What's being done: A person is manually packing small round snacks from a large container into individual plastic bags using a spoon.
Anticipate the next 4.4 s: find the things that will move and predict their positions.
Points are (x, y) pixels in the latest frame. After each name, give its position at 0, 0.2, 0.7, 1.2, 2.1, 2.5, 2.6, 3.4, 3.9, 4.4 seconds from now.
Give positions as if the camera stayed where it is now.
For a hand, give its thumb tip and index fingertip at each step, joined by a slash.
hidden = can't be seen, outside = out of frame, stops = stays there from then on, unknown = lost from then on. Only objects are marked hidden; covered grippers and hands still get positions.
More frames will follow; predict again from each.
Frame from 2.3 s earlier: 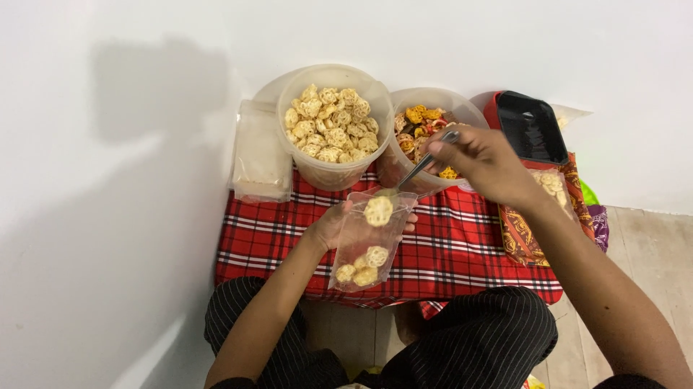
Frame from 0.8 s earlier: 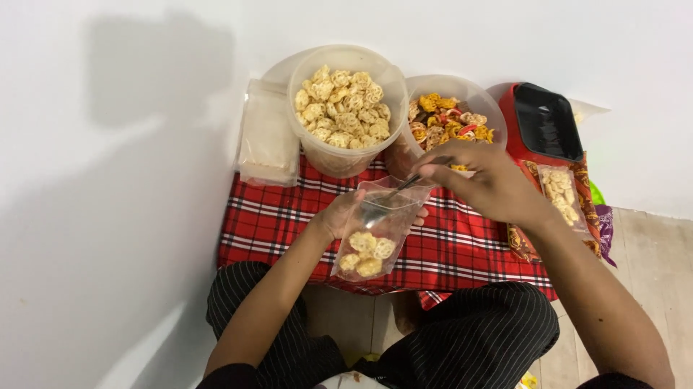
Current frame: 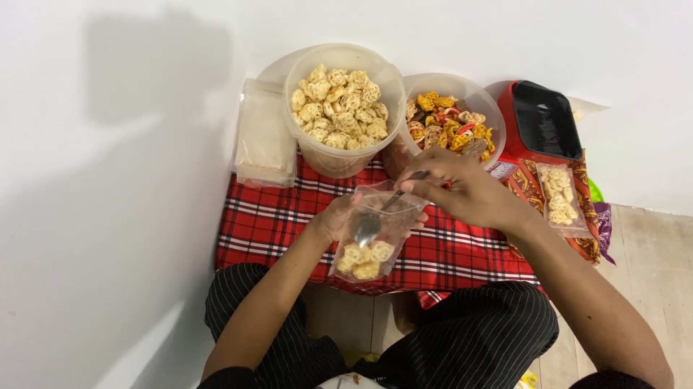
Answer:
metal spoon: (390, 202) (414, 170) (385, 104) (383, 107) (352, 96) (363, 100) (366, 101) (447, 148) (413, 198) (414, 189)
round pale lattice snack: hidden hidden hidden hidden (315, 122) (319, 117) (321, 116) (398, 181) (388, 238) hidden
left hand: (355, 191)/(413, 202) (355, 185)/(412, 189) (369, 191)/(419, 196) (377, 186)/(412, 191) (384, 190)/(416, 201) (380, 187)/(415, 195) (379, 186)/(419, 193) (360, 186)/(417, 193) (366, 193)/(416, 198) (366, 192)/(417, 197)
right hand: (410, 191)/(399, 184) (448, 143)/(441, 152) (408, 88)/(400, 90) (413, 86)/(406, 91) (366, 81)/(360, 81) (396, 79)/(388, 82) (399, 81)/(391, 83) (487, 116)/(475, 121) (428, 184)/(417, 185) (430, 171)/(420, 172)

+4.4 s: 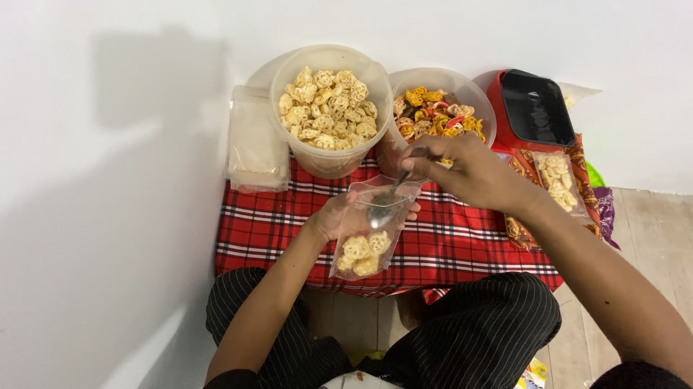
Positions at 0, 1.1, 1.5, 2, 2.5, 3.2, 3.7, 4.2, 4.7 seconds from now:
clear plastic zip bag: (372, 229) (373, 219) (368, 208) (398, 196) (395, 196) (382, 193) (377, 194) (395, 194) (393, 180)
metal spoon: (396, 186) (395, 93) (368, 120) stops
left hand: (352, 191)/(406, 193) (359, 175)/(396, 168) (335, 160)/(351, 157) (392, 204)/(386, 188) (383, 192)/(385, 182) (384, 193)/(383, 188) (389, 200)/(387, 191) (393, 249)/(397, 219) (391, 232)/(395, 210)
right hand: (412, 167)/(402, 168) (424, 93)/(420, 76) (399, 188)/(392, 173) (414, 200)/(406, 193) (400, 220)/(396, 203) (399, 222)/(389, 209) (396, 224)/(388, 212) (416, 196)/(412, 197) (412, 209)/(410, 184)

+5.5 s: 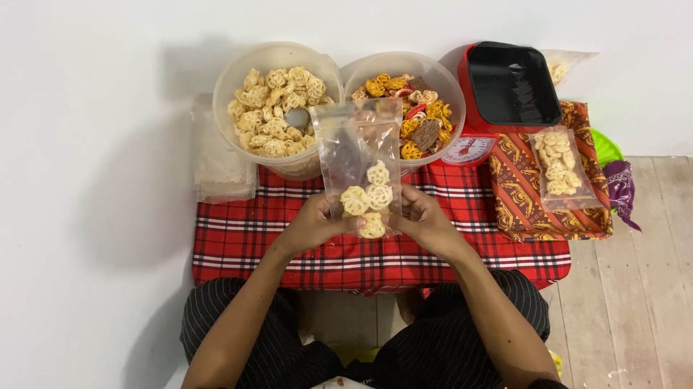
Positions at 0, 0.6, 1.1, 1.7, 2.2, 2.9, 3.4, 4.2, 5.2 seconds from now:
clear plastic zip bag: (360, 170) (349, 182) (362, 186) (351, 200) (348, 202) (356, 189) (336, 168) (339, 170) (338, 180)
left hand: (361, 225)/(362, 206) (352, 196)/(350, 196) (366, 204)/(363, 193) (356, 195)/(356, 190) (360, 202)/(360, 190) (365, 230)/(364, 197) (355, 204)/(349, 182) (357, 211)/(351, 178) (338, 183)/(337, 178)
right hand: (384, 219)/(380, 189) (373, 227)/(369, 196) (384, 196)/(380, 191) (370, 208)/(368, 201) (373, 214)/(365, 202) (385, 205)/(379, 192) (366, 237)/(367, 187) (365, 232)/(386, 181) (364, 228)/(362, 208)

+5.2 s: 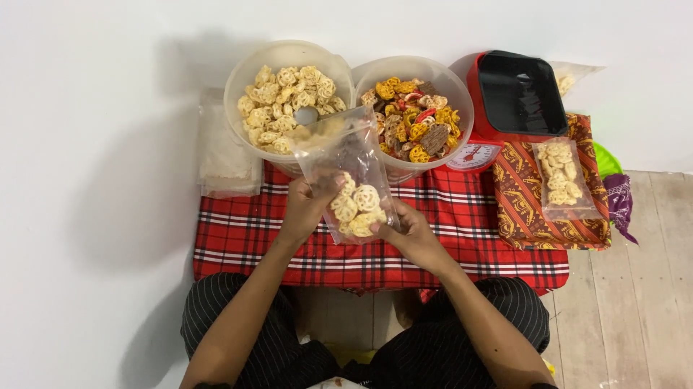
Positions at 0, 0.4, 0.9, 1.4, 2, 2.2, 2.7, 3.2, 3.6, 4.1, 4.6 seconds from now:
clear plastic zip bag: (345, 177) (347, 187) (332, 219) (344, 213) (330, 221) (334, 214) (343, 214) (341, 216) (340, 216) (325, 213) (330, 213)
metal spoon: (329, 116) (329, 116) (329, 116) (329, 116) (329, 116) (343, 107) (293, 67) (298, 85) (294, 84) (338, 67) (398, 100)
round pale lattice snack: hidden hidden hidden hidden hidden hidden (238, 100) (253, 101) (256, 101) (286, 87) (341, 142)
left hand: (346, 181)/(344, 175) (345, 185)/(345, 177) (292, 164)/(370, 172) (324, 173)/(383, 170) (324, 191)/(369, 189) (326, 185)/(367, 181) (347, 184)/(377, 181) (349, 186)/(376, 182) (348, 187)/(374, 182) (309, 171)/(365, 177) (303, 165)/(374, 180)
right hand: (369, 226)/(368, 206) (367, 229)/(363, 207) (350, 259)/(342, 244) (368, 192)/(366, 146) (352, 156)/(348, 153) (362, 114)/(365, 88) (306, 56)/(302, 60) (311, 69)/(303, 73) (312, 65)/(304, 71) (363, 45)/(354, 45) (423, 74)/(413, 76)

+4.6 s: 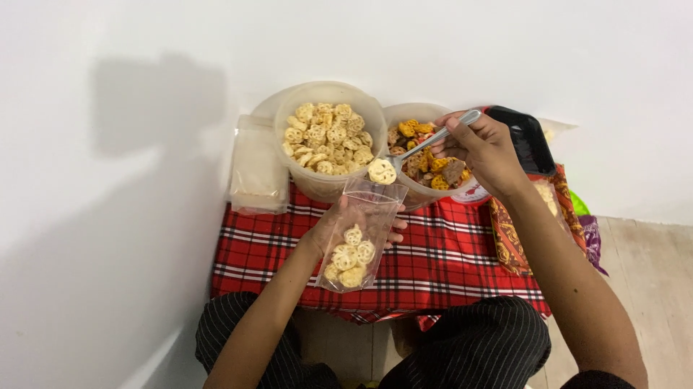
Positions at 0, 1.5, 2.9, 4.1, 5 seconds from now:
metal spoon: (430, 140) (392, 196) (346, 132) (349, 130) (391, 179)
round pale lattice snack: (381, 172) (364, 246) hidden hidden hidden
round pale lattice snack: hidden hidden hidden (306, 144) (358, 222)
left hand: (340, 192)/(397, 208) (342, 209)/(396, 212) (366, 219)/(396, 214) (368, 223)/(400, 214) (332, 200)/(398, 205)
right hand: (452, 121)/(441, 122) (410, 180)/(396, 180) (360, 118)/(356, 120) (372, 113)/(365, 115) (398, 163)/(392, 164)

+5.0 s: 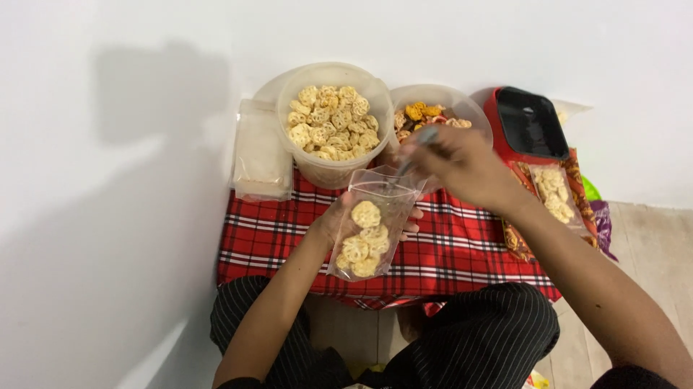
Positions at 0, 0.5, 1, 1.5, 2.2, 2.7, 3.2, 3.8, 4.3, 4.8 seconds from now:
clear plastic zip bag: (372, 226) (377, 224) (368, 222) (360, 205) (375, 202) (381, 212) (377, 209) (379, 210) (381, 210) (391, 215)
metal spoon: (403, 170) (395, 178) (426, 127) (378, 141) stops
round pale lattice snack: (366, 214) (360, 230) (351, 230) (347, 215) hidden hidden hidden hidden hidden hidden
left hand: (340, 191)/(407, 196) (341, 196)/(413, 194) (334, 187)/(412, 181) (325, 175)/(378, 160) (386, 208)/(388, 184) (394, 208)/(402, 195) (389, 196)/(393, 187) (392, 214)/(390, 211) (395, 212)/(393, 207) (392, 242)/(394, 218)
right hand: (411, 153)/(404, 154) (405, 160)/(392, 161) (457, 103)/(446, 102) (406, 137)/(413, 120) (385, 260)/(384, 219) (401, 229)/(393, 229) (390, 257)/(386, 217) (396, 237)/(392, 221) (399, 229)/(393, 218) (410, 218)/(405, 217)

